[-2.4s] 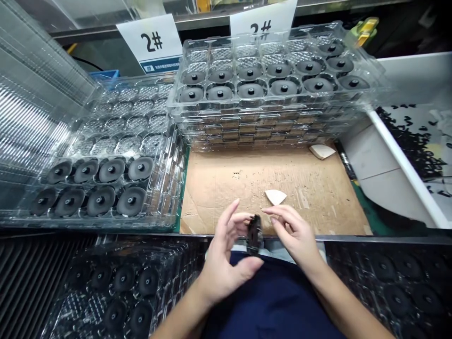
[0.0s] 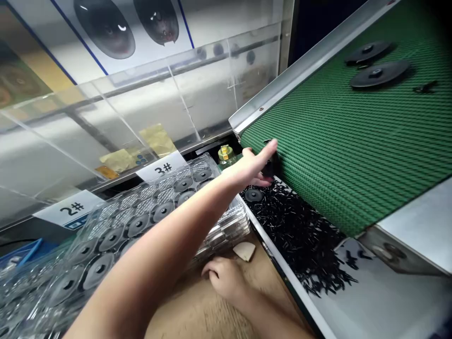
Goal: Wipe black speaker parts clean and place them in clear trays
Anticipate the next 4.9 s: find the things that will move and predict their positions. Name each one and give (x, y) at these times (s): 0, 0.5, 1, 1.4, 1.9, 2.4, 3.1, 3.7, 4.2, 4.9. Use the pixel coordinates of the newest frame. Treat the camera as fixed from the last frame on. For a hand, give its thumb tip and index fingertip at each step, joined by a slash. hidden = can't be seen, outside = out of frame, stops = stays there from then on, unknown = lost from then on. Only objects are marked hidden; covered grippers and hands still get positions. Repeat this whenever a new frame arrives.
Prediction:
black speaker part: (269, 162) outside outside outside outside outside outside outside outside outside
left hand: (273, 141)/(259, 148) outside/(169, 323) outside outside outside outside outside outside outside outside
right hand: (201, 274)/(202, 268) (203, 280)/(203, 270) (182, 334)/(185, 327) outside outside outside outside outside outside outside

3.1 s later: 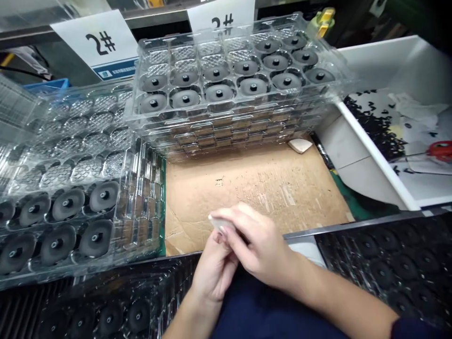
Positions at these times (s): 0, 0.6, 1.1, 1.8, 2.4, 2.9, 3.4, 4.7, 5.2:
black speaker part: (213, 235) (232, 236) (239, 234) (225, 228) (234, 238) (234, 236) (233, 234) (222, 234) (233, 239)
white triangular sponge: (220, 224) (230, 213) (260, 244) (261, 210) (228, 213) (236, 219) (230, 205) (235, 253) (239, 209)
left hand: (231, 228)/(230, 208) (246, 234)/(240, 214) (242, 243)/(234, 211) (205, 237)/(219, 206) (221, 245)/(229, 211) unknown
right hand: (234, 225)/(219, 219) (247, 230)/(228, 224) (260, 241)/(244, 240) (258, 216)/(255, 201) (256, 212)/(239, 199) (248, 220)/(223, 220) (255, 226)/(236, 215) (228, 240)/(209, 237) (257, 231)/(235, 229)

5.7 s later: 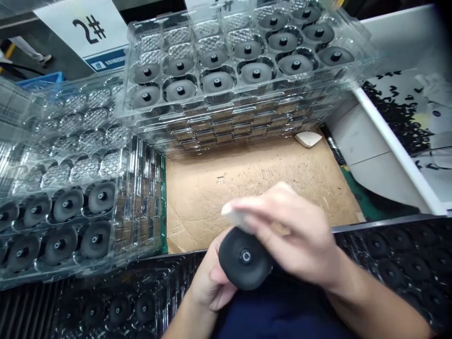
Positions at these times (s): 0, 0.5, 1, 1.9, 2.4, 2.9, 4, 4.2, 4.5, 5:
black speaker part: (245, 257) (237, 247) (244, 247) (240, 241) (234, 259) (236, 261) (229, 232) (231, 230) (226, 226) (237, 264)
white triangular sponge: (238, 217) (268, 225) (277, 222) (243, 269) (267, 239) (267, 238) (267, 211) (220, 237) (210, 248) (229, 230)
left hand: (220, 270)/(249, 219) (217, 259)/(239, 217) (233, 261)/(239, 218) (250, 261)/(247, 224) (219, 277)/(232, 226) (222, 282)/(234, 228) (221, 243)/(227, 207) (226, 236)/(223, 205) (236, 248)/(225, 205) (239, 273)/(241, 225)
right hand: (251, 224)/(229, 218) (263, 224)/(254, 218) (274, 224)/(262, 212) (267, 267)/(233, 264) (267, 234)/(255, 228) (266, 234)/(255, 227) (263, 212)/(253, 202) (244, 237)/(224, 224) (235, 254)/(212, 245) (246, 234)/(217, 235)

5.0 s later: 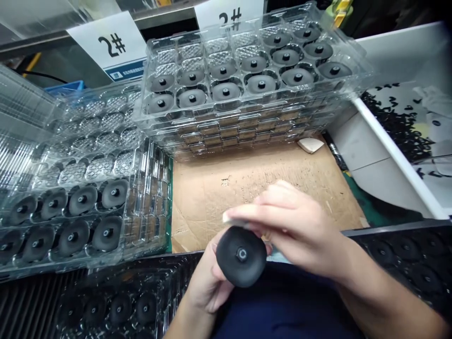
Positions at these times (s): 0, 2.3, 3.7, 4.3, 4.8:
black speaker part: (242, 255) hidden (220, 233) (218, 233) (233, 239)
white triangular sponge: (235, 220) (236, 218) (248, 202) (224, 260) (235, 224)
right hand: (250, 224)/(224, 225) (250, 223)/(229, 225) (249, 204)/(236, 201) (221, 251)/(202, 248) (257, 231)/(236, 233)

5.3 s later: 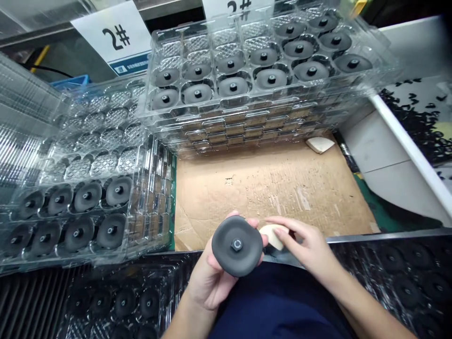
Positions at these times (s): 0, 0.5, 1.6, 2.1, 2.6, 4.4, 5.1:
black speaker part: (237, 246) (244, 240) (240, 234) (254, 246) (254, 251) (260, 290) (257, 258)
white triangular sponge: (273, 235) (244, 221) (255, 262) (253, 218) (249, 206) (233, 270) (297, 210)
left hand: (217, 256)/(234, 214) (233, 253)/(235, 216) (251, 250)/(241, 211) (259, 259)/(248, 212) (254, 252)/(256, 222) (246, 283)/(264, 236) (240, 267)/(261, 225)
right hand: (277, 227)/(267, 221) (259, 229)/(236, 225) (250, 250)/(227, 242) (278, 240)/(251, 232) (265, 214)/(242, 207) (263, 270)/(232, 271) (289, 218)/(273, 208)

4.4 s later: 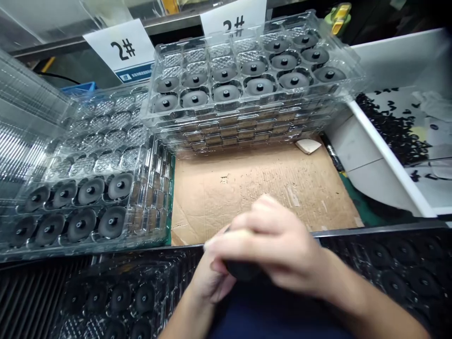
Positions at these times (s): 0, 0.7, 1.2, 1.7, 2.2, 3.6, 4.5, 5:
black speaker part: (242, 264) (241, 237) (233, 226) (227, 218) (229, 221) (237, 236) (233, 227) (241, 241)
white triangular sponge: (218, 241) (279, 199) (220, 217) (259, 202) (215, 235) (228, 204) (242, 243) (244, 214)
left hand: (230, 254)/(250, 223) (225, 241)/(247, 212) unknown
right hand: (241, 238)/(217, 243) (272, 207)/(258, 198) (246, 217)/(222, 225) (254, 206)/(243, 199) (235, 235)/(216, 231) (250, 221)/(229, 211) (237, 238)/(219, 240) (263, 233)/(240, 230)

